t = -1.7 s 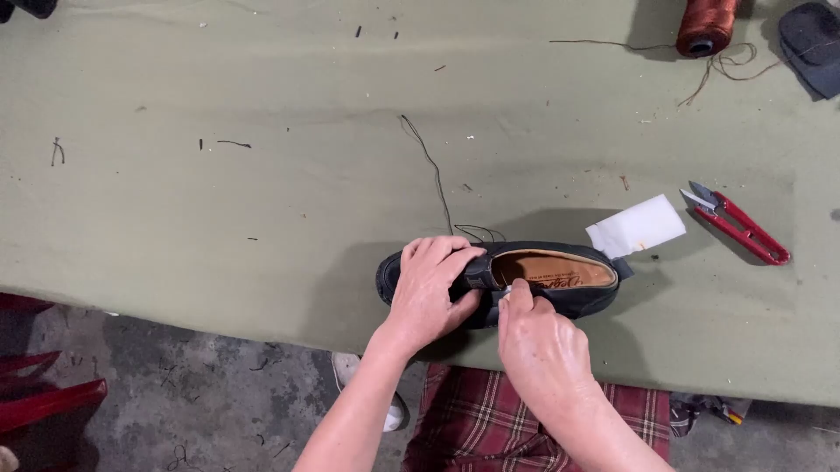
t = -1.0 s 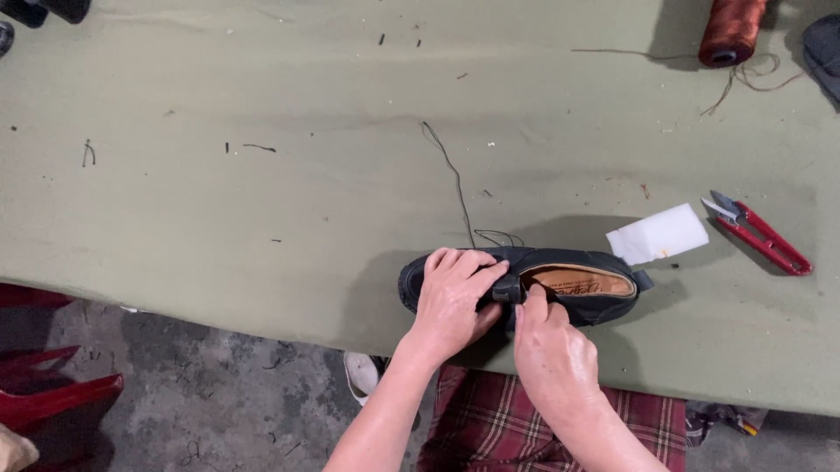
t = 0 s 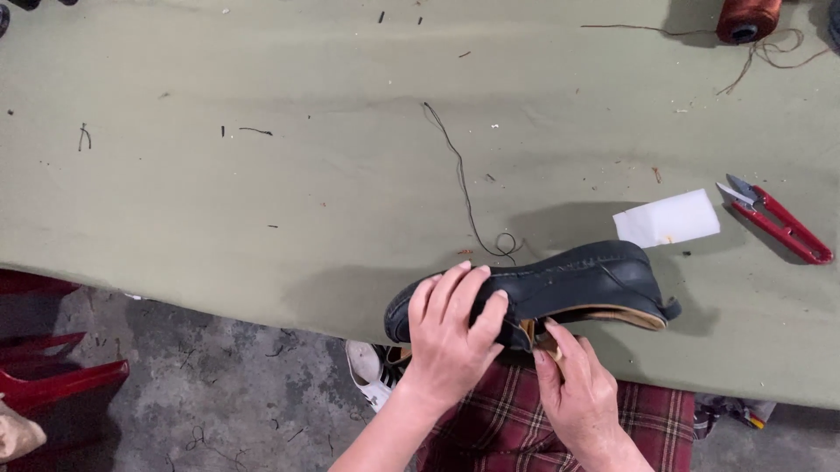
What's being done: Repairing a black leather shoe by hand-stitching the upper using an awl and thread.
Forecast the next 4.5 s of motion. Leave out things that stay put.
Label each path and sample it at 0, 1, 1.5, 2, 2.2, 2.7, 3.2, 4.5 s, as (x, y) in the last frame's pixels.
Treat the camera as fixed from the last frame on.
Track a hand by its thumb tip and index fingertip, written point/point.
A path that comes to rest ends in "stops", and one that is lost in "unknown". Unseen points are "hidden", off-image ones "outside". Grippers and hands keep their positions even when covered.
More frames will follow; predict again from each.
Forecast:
black leather shoe: (532, 296) (537, 330) (536, 326) (534, 326) (531, 317) (528, 300) (515, 278) (519, 284)
wooden-handled awl: (547, 345) (554, 367) (559, 366) (559, 365) (555, 358) (554, 346) (542, 297) (528, 321)
left hand: (486, 309)/(499, 297) (505, 339)/(508, 329) (513, 339)/(506, 325) (507, 342)/(496, 326) (509, 335)/(492, 313) (483, 328)/(483, 296) (477, 301)/(472, 252) (474, 315)/(465, 262)
right hand: (541, 354)/(556, 326) (549, 381)/(566, 352) (553, 381)/(568, 348) (553, 379)/(566, 346) (551, 374)/(562, 342) (556, 367)/(553, 329) (545, 307)/(555, 294) (529, 339)/(540, 311)

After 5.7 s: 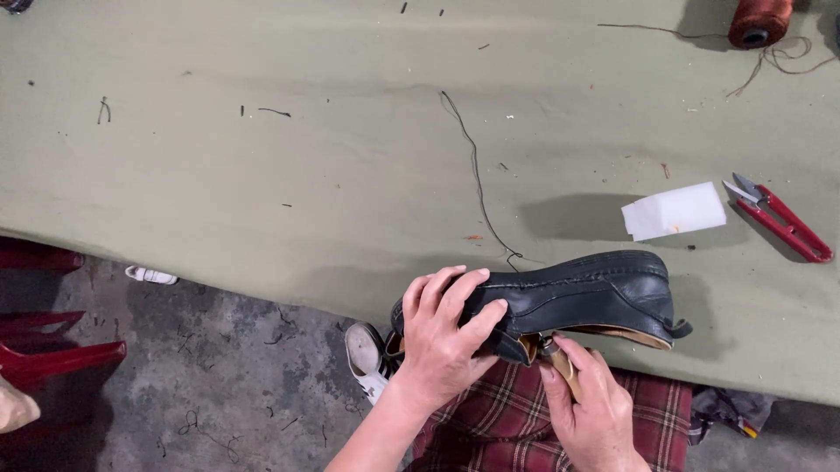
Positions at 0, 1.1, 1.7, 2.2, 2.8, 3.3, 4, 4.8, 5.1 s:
black leather shoe: (538, 304) (523, 268) (524, 267) (523, 266) (512, 260) (511, 261) (525, 256) (517, 258) (516, 264)
wooden-handled awl: (554, 353) (538, 330) (525, 301) (523, 299) (517, 282) (522, 277) (535, 274) stops
left hand: (506, 322)/(500, 304) (479, 302)/(472, 251) (476, 296)/(473, 240) (479, 291)/(474, 239) (486, 283)/(474, 235) (492, 277)/(476, 236) (491, 278)/(475, 240) (485, 274)/(465, 248) (487, 279)/(463, 247)
right hand: (548, 372)/(565, 342) (535, 350)/(539, 308) (523, 319)/(539, 290) (519, 313)/(535, 286) (518, 297)/(532, 279) (518, 291)/(532, 272) (532, 289)/(547, 268) (528, 284)/(546, 266) (530, 296)/(545, 271)

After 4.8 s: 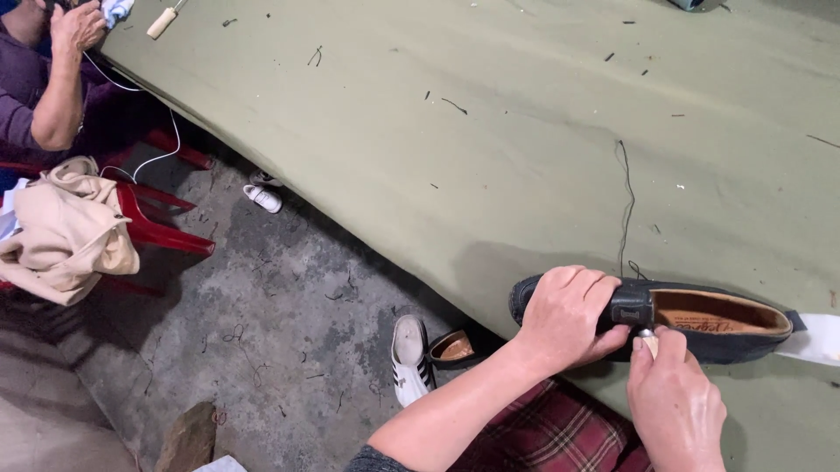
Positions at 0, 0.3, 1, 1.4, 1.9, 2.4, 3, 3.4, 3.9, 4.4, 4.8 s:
black leather shoe: (655, 317) (654, 326) (652, 334) stops
wooden-handled awl: (648, 340) (652, 346) (673, 377) (686, 383) (680, 378) (670, 375) (672, 376) (677, 372) (677, 362) (740, 359) (696, 365)
left hand: (624, 318)/(613, 286) (626, 322)/(614, 285) (636, 332)/(615, 285) (623, 327)/(612, 286) (584, 287)/(539, 237) (564, 253)/(581, 255) (594, 246)/(638, 288) (565, 258)/(503, 249) (593, 259)/(537, 232) (688, 281)/(708, 246) (617, 264)/(544, 227)
right hand: (638, 348)/(662, 339) (641, 360)/(664, 343) (663, 392)/(680, 372) (679, 400)/(696, 378) (674, 392)/(691, 373) (664, 389)/(679, 368) (665, 391)/(680, 368) (670, 388)/(687, 368) (672, 377)/(685, 358) (734, 379)/(751, 349) (695, 383)/(703, 360)

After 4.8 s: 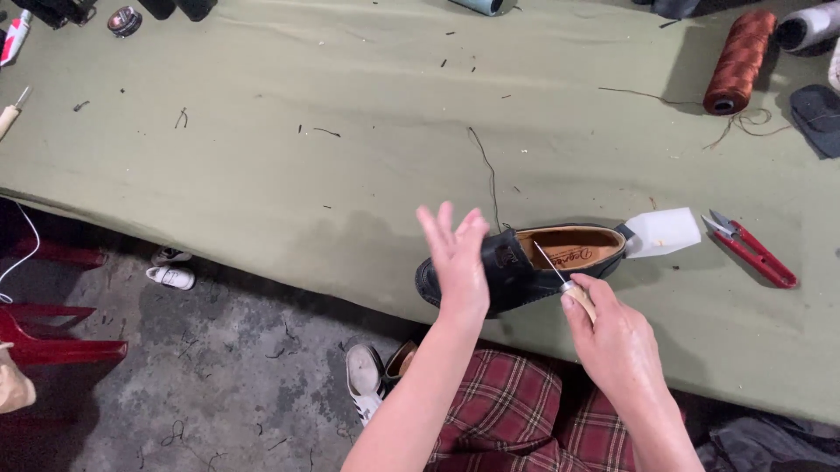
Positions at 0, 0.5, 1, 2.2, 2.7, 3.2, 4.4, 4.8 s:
wooden-handled awl: (570, 287) (566, 286) (573, 293) (539, 283) (533, 281) (526, 269) stops
left hand: (477, 222)/(421, 213) (534, 258)/(506, 216) (524, 259)/(511, 229) (503, 266)/(486, 231) (499, 263)/(477, 225) (500, 262)/(465, 221) stops
right hand: (571, 301)/(575, 282) (566, 301)/(571, 281) (572, 304)/(580, 292) (542, 300)/(547, 285) (537, 294)/(540, 282) (528, 276)/(540, 280) stops

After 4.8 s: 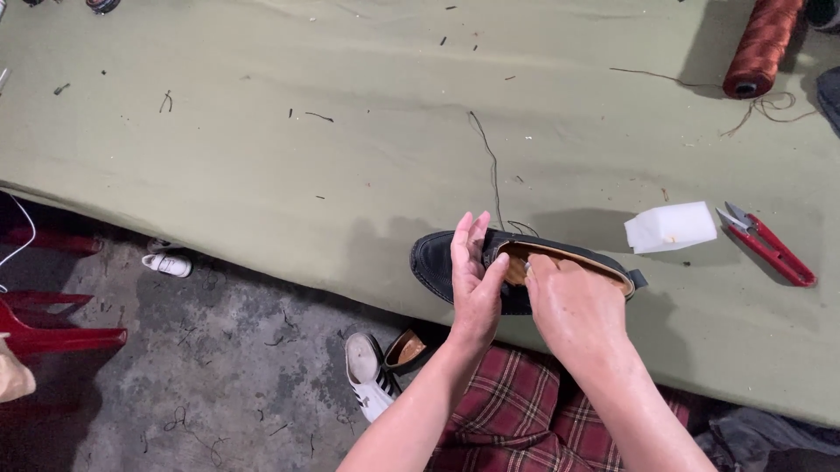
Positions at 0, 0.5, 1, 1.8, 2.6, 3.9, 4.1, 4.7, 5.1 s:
wooden-handled awl: (528, 267) (528, 268) (555, 299) (564, 304) (566, 275) (536, 276) (537, 278) (543, 282) (545, 280)
left hand: (508, 261)/(468, 216) (511, 260)/(470, 216) (509, 262)/(507, 219) (508, 242)/(517, 250) (491, 235)/(496, 239) (513, 227)/(520, 222) stops
right hand: (533, 275)/(546, 280) (533, 276)/(547, 284) (555, 313)/(562, 292) (564, 315)/(573, 294) (563, 289)/(578, 279) (534, 284)/(547, 276) (534, 286)/(545, 274) (540, 290)/(554, 279) (540, 292)/(554, 277)

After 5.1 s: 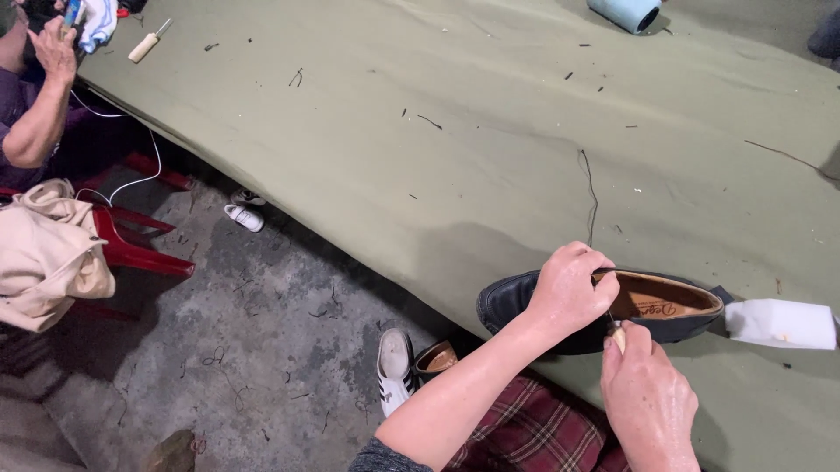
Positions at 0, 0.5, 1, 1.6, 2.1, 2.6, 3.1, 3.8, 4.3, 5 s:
wooden-handled awl: (618, 336) (618, 336) (620, 335) (621, 335) (621, 336) (621, 334) (622, 333) (631, 337) (663, 339) (637, 341)
left hand: (607, 275)/(609, 270) (607, 276)/(610, 270) (609, 276)/(611, 269) (612, 272)/(612, 275) (613, 271)/(613, 276) (614, 271)/(612, 277) (614, 271)/(614, 276) (616, 271)/(610, 253) (603, 266)/(607, 246) (602, 300)/(586, 255)
right hand: (611, 346)/(630, 335) (612, 344)/(630, 337) (614, 342)/(631, 337) (615, 343)/(633, 333) (617, 342)/(633, 334) (615, 342)/(633, 333) (617, 343)/(634, 333) (626, 350)/(642, 340) (655, 352)/(676, 349) (634, 360)/(645, 336)

